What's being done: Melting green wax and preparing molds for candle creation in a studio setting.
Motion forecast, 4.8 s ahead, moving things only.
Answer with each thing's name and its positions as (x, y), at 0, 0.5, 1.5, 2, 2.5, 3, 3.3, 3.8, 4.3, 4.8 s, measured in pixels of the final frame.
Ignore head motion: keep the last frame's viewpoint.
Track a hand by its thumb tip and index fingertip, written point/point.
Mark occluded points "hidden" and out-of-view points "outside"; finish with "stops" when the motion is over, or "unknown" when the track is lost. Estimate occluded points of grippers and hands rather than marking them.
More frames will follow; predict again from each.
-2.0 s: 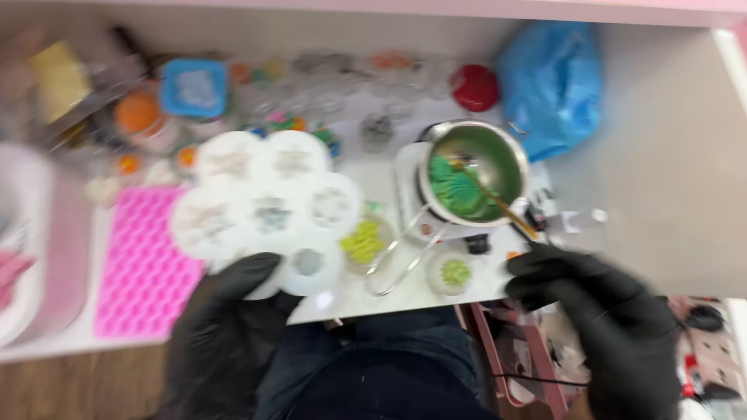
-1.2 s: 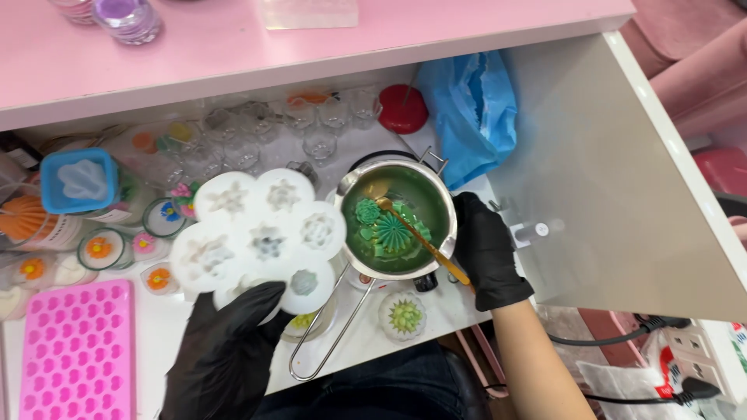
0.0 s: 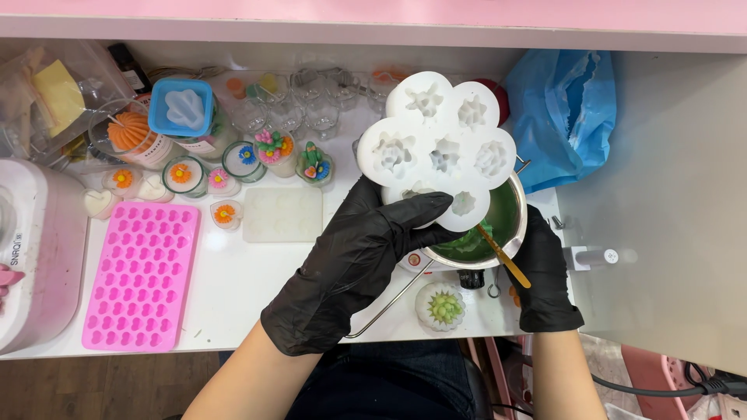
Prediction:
long metal rod with looped end: hidden hidden (649, 270) (617, 278) (618, 289) (618, 289) (619, 291) (619, 295) (606, 307) (609, 307)
left hand: (430, 200)/(424, 151) (426, 196)/(419, 146) (437, 209)/(421, 143) (442, 214)/(422, 145) (440, 209)/(422, 142) (439, 212)/(425, 145) (441, 215)/(428, 151) (433, 224)/(430, 164) stops
right hand: (504, 234)/(512, 204) (520, 241)/(523, 214) (658, 265)/(609, 245) (553, 236)/(516, 228) (552, 244)/(514, 229) (546, 242)/(529, 232) (546, 242)/(532, 234) (550, 250)/(527, 247) (522, 249)/(521, 234) (529, 246)/(521, 236)

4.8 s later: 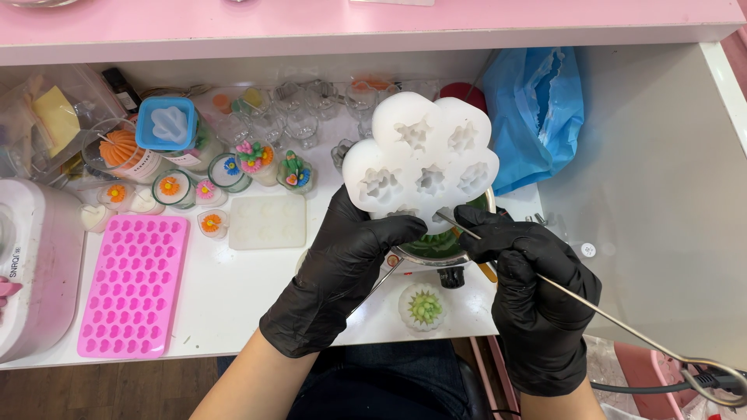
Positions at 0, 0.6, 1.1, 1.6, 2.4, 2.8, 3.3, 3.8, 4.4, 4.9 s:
white flower-shaped silicone mold: (423, 161) (420, 163) (422, 163) (422, 164) (420, 164) (415, 162) (412, 158) (412, 159) (413, 152) (487, 221)
long metal rod with looped end: (586, 303) (590, 290) (589, 296) (588, 297) (587, 295) (604, 277) (591, 279) (598, 280) (615, 280) (584, 238)
left hand: (412, 230)/(412, 170) (409, 232)/(411, 171) (409, 234)/(413, 173) (410, 234)/(410, 174) (409, 234)/(409, 178) (408, 230)/(410, 174) (404, 218)/(414, 169) (397, 214)/(410, 170) (410, 215)/(403, 159) (447, 231)/(479, 190)
right hand: (506, 246)/(500, 237) (514, 246)/(505, 236) (508, 249)/(506, 238) (514, 252)/(498, 245) (514, 251)/(493, 243) (533, 246)/(503, 240) (519, 239)/(505, 228) (517, 232)/(504, 229) (579, 255)/(530, 245) (542, 208)/(520, 192)

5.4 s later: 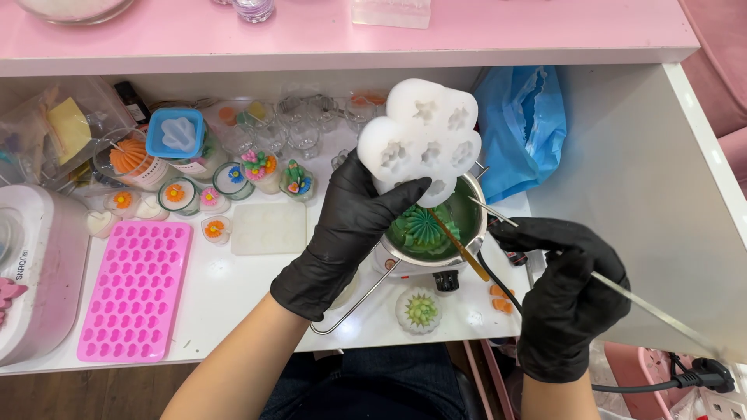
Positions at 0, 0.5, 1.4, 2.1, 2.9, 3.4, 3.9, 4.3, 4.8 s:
white flower-shaped silicone mold: (423, 140) (432, 149) (450, 154) (452, 162) (448, 164) stops
long metal rod with looped end: (601, 278) (556, 284) (559, 269) (571, 254) (558, 256) (578, 245) (579, 243) (564, 231) (575, 237)
left hand: (424, 188)/(408, 142) (430, 199)/(419, 151) (439, 208)/(429, 161) (432, 207)/(426, 158) stops
right hand: (573, 242)/(525, 227) (500, 233)/(503, 225) (498, 225)/(500, 213) (504, 211)/(494, 208) (494, 215)/(487, 208) (512, 212)/(502, 210) (509, 214)/(507, 209) (497, 206)/(491, 201) (512, 209)/(504, 205)

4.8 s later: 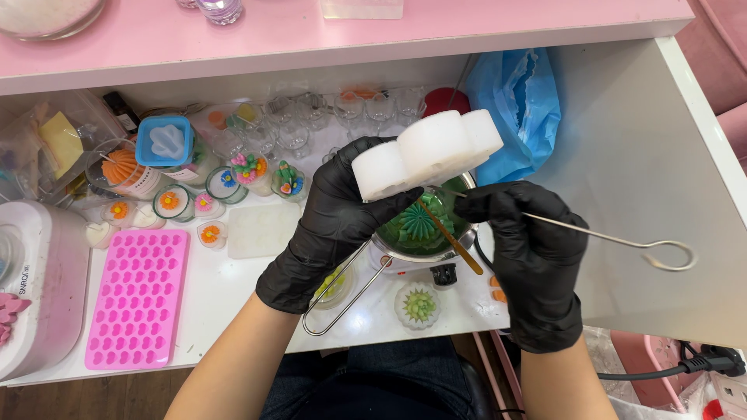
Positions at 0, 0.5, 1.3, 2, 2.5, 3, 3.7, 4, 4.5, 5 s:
white flower-shaped silicone mold: (428, 154) (428, 154) (429, 158) (435, 171) (436, 177) (432, 166) (429, 157) (426, 157) (437, 169) (431, 152)
long metal rod with looped end: (563, 224) (568, 201) (560, 185) (582, 191) (583, 209) (577, 198) (568, 203) (568, 195) (572, 208) (576, 197)
left hand: (415, 197)/(403, 150) (414, 197)/(400, 152) (416, 202)/(401, 153) (417, 207)/(410, 162) (415, 205)/(411, 166) (416, 201)/(398, 164) (415, 202)/(395, 151) (411, 202)/(388, 144) (421, 201)/(408, 162) (414, 200)/(395, 147)
right hand: (497, 198)/(489, 194) (523, 187)/(503, 194) (531, 173)/(504, 188) (520, 183)/(503, 186) (513, 189)/(504, 193) (534, 185)/(510, 194) (536, 190)/(503, 201) (555, 183)/(517, 202) (528, 190)/(501, 201) (557, 184)/(520, 205)

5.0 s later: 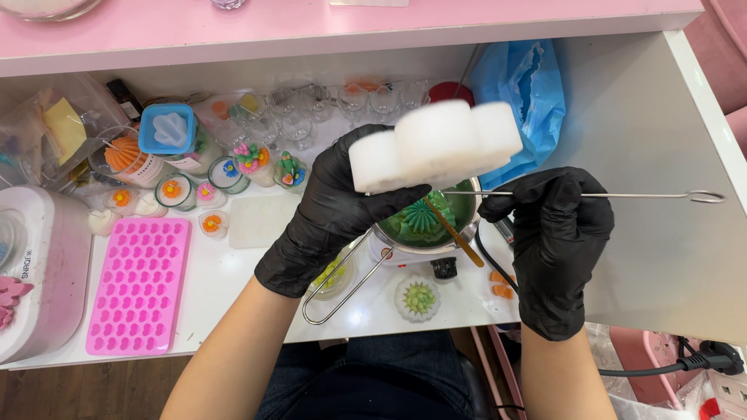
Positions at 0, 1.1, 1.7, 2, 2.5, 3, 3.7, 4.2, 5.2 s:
white flower-shaped silicone mold: (437, 147) (406, 114) (407, 112) (404, 114) (404, 113) (409, 125) (408, 127) stops
long metal rod with looped end: (584, 195) (552, 185) (547, 178) (564, 182) (557, 177) (560, 164) (552, 165) stops
left hand: (418, 195)/(400, 141) (401, 170)/(383, 114) (403, 170)/(386, 116) (399, 167)/(383, 112) (396, 161)/(387, 109) (401, 154)/(403, 123) (400, 155)/(405, 126) (396, 151)/(401, 124) (395, 150)/(400, 125)
right hand: (565, 181)/(526, 202) (542, 174)/(512, 193) (531, 169)/(504, 185) (556, 173)/(521, 190) (552, 169)/(523, 188) (549, 153)/(516, 177) (544, 155)/(517, 175) (539, 160)/(509, 180) (540, 157)/(510, 182)

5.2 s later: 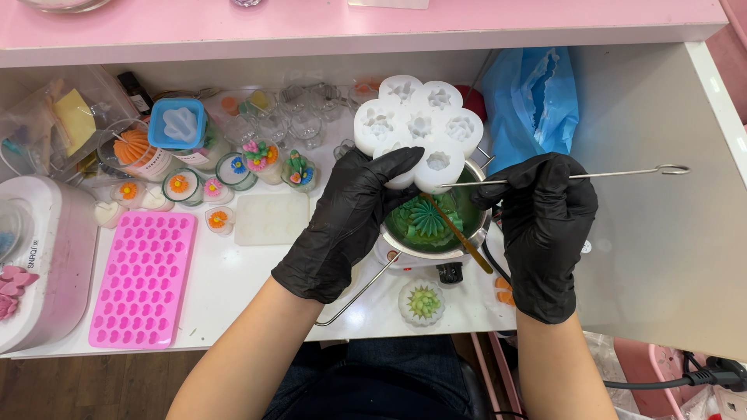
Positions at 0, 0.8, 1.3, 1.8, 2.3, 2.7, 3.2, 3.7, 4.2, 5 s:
white flower-shaped silicone mold: (418, 131) (415, 129) (411, 131) (441, 142) (435, 145) (415, 133) (418, 146) (407, 138) (399, 262) (399, 256)
long metal rod with looped end: (568, 176) (569, 184) (583, 186) (592, 154) (601, 135) (603, 147) (594, 213) (602, 272) (563, 280) (544, 268)
left hand: (410, 153)/(415, 128) (407, 147)/(410, 125) (401, 142)/(408, 123) (397, 138)/(438, 141) (394, 138)/(433, 145) (387, 132)/(411, 129) (388, 166)/(425, 158) (396, 192)/(409, 143) (395, 254)/(410, 249) (384, 233)/(402, 227)
right hand: (556, 166)/(524, 189) (527, 178)/(513, 183) (547, 177)/(533, 184) (572, 139)/(538, 158) (561, 126)/(530, 147) (581, 136)/(547, 158) (585, 201)/(548, 226) (605, 262)/(574, 222) (540, 249)/(519, 248) (504, 244)/(506, 238)

